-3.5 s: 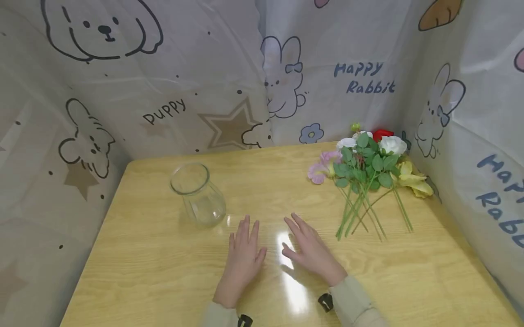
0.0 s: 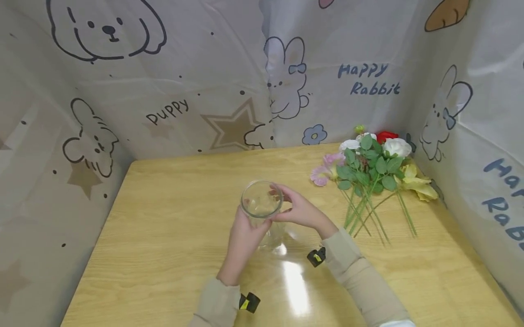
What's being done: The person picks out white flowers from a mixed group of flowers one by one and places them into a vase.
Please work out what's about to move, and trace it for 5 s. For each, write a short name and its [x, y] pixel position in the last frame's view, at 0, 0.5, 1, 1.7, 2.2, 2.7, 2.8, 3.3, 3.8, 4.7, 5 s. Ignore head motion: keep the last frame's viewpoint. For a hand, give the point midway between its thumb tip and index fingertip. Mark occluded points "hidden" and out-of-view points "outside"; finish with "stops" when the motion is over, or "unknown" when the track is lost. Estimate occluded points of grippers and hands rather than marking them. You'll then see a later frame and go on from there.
white flower sprig with bud: [359, 167] [359, 167] [359, 167] [359, 167] [359, 167] [359, 167] [361, 167] [360, 164] [361, 154] [346, 119] [334, 106]
right hand: [265, 199] [276, 203] [303, 203] [373, 202] [360, 197] [363, 203] [364, 202] [364, 202] [364, 191] [340, 165] [330, 156]

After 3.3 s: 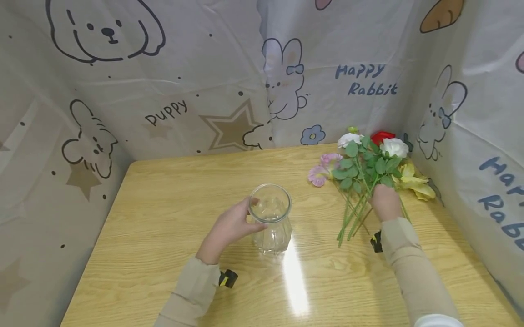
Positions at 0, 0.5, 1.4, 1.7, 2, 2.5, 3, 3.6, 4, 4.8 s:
white flower sprig with bud: [358, 163] [359, 154] [342, 119] [331, 106] [314, 100] [292, 92] [270, 105] [264, 135] [264, 144] [259, 159]
right hand: [362, 201] [362, 191] [338, 164] [328, 155] [314, 152] [290, 153] [271, 164] [269, 186] [268, 192] [269, 202]

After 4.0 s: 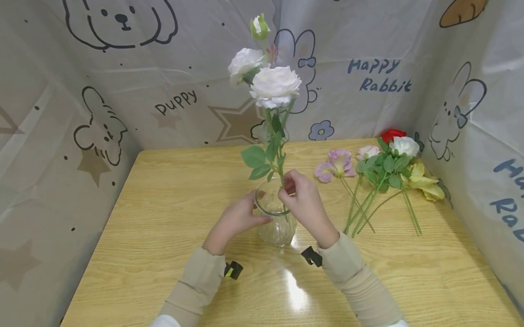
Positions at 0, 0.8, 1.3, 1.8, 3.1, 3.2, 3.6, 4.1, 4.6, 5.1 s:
white flower sprig with bud: [274, 138] [269, 153] [258, 163] stops
white rose with leafy stem: [387, 171] [387, 171] [387, 171] [387, 171] [387, 171] [387, 171] [387, 171] [387, 171] [391, 167] [389, 159]
right hand: [276, 186] [277, 196] [282, 193] [292, 186] [334, 189] [337, 189] [353, 190] [365, 194] [363, 200] [363, 195]

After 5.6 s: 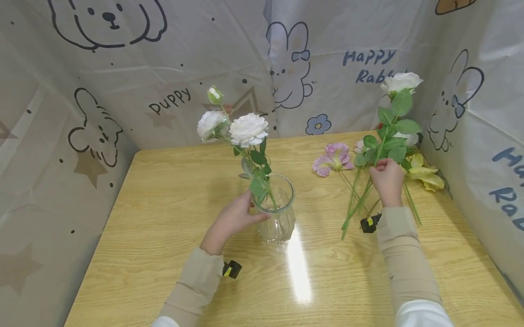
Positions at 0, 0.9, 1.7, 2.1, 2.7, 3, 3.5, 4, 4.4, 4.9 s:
white rose with leafy stem: [388, 130] [360, 90] [320, 76] [304, 72] [288, 104] [287, 119] [280, 154] [288, 163] stops
right hand: [365, 165] [341, 140] [306, 133] [290, 136] [278, 161] [278, 169] [275, 179] [288, 173] [302, 167] [318, 165]

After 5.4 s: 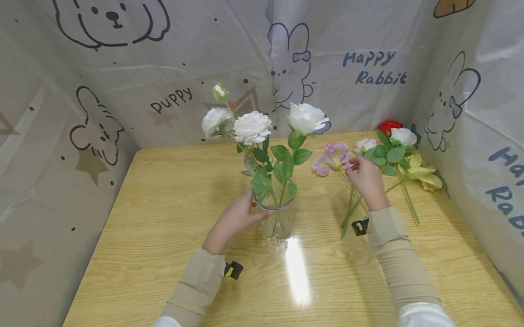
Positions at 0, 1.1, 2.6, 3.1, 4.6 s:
white rose with leafy stem: [387, 159] [387, 159] [397, 113] [392, 80] [299, 45]
right hand: [340, 164] [361, 180] [368, 156] [359, 136] [281, 134]

